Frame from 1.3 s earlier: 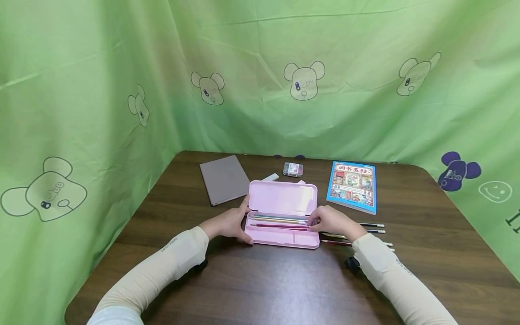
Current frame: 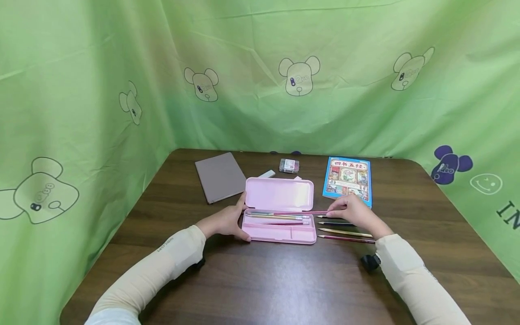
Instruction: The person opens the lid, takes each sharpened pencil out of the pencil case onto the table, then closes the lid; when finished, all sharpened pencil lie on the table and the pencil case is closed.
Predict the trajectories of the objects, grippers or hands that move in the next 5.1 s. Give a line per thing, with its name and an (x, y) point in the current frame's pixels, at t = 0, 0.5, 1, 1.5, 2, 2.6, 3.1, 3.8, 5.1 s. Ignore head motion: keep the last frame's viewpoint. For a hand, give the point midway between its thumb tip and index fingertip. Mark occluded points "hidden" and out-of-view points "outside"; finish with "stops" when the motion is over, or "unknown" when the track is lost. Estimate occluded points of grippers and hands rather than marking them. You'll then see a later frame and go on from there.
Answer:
red pencil: (302, 212) (316, 212) (333, 218) (345, 231) (353, 240) (353, 245) stops
right hand: (332, 216) (347, 218) (365, 225) (384, 240) (395, 249) (392, 252) (390, 246) (368, 231) (317, 220)

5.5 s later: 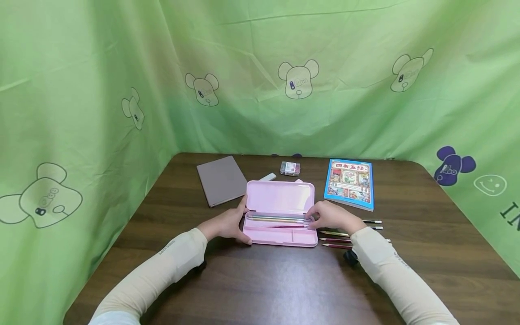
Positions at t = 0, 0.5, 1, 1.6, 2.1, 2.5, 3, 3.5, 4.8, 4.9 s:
teal pencil: (279, 217) (279, 219) (280, 218) (285, 218) (296, 217) (313, 216) (327, 221) (345, 231) (354, 252) (353, 250)
right hand: (310, 226) (311, 229) (311, 226) (317, 220) (330, 222) (347, 223) (365, 230) (385, 241) (399, 261) (399, 260)

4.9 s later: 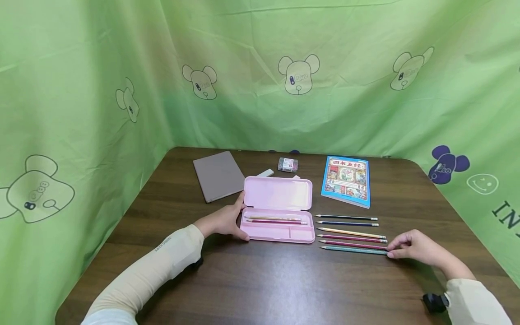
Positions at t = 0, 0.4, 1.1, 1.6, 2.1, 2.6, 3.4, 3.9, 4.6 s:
yellow pencil: (276, 218) (276, 218) (276, 218) (276, 218) (276, 218) (276, 218) (276, 218) (275, 219) (286, 210)
right hand: (394, 257) (393, 252) (374, 239) (358, 232) (340, 227) (319, 222) (304, 223) (304, 225) (316, 213)

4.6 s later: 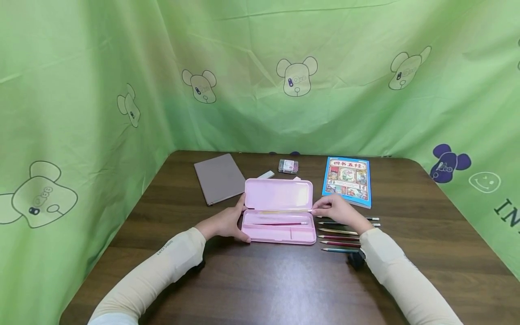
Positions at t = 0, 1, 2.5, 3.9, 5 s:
yellow pencil: (286, 211) (325, 214) (357, 255) (344, 244) (344, 244)
right hand: (317, 214) (359, 219) (396, 260) (347, 227) (309, 224)

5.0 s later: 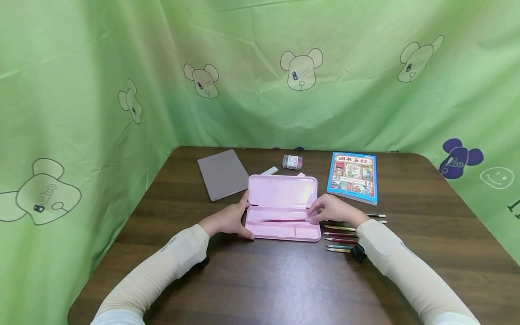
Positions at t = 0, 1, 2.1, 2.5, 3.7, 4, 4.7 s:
red pencil: (284, 220) (288, 215) (310, 214) (330, 217) (362, 255) (363, 258) (360, 260)
right hand: (313, 221) (318, 216) (347, 219) (368, 225) (404, 261) (405, 261) (403, 254)

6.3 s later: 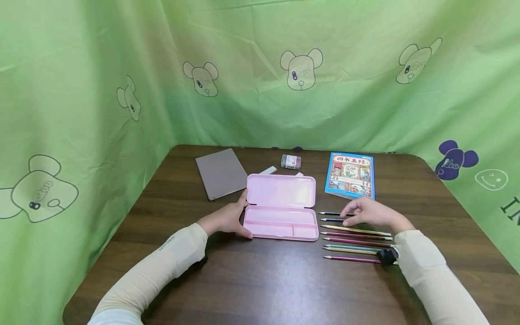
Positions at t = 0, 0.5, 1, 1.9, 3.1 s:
pink pencil case: (281, 208) (281, 208) (281, 208) (282, 211) (281, 222)
right hand: (348, 223) (329, 200) (320, 187) (323, 199) (313, 228)

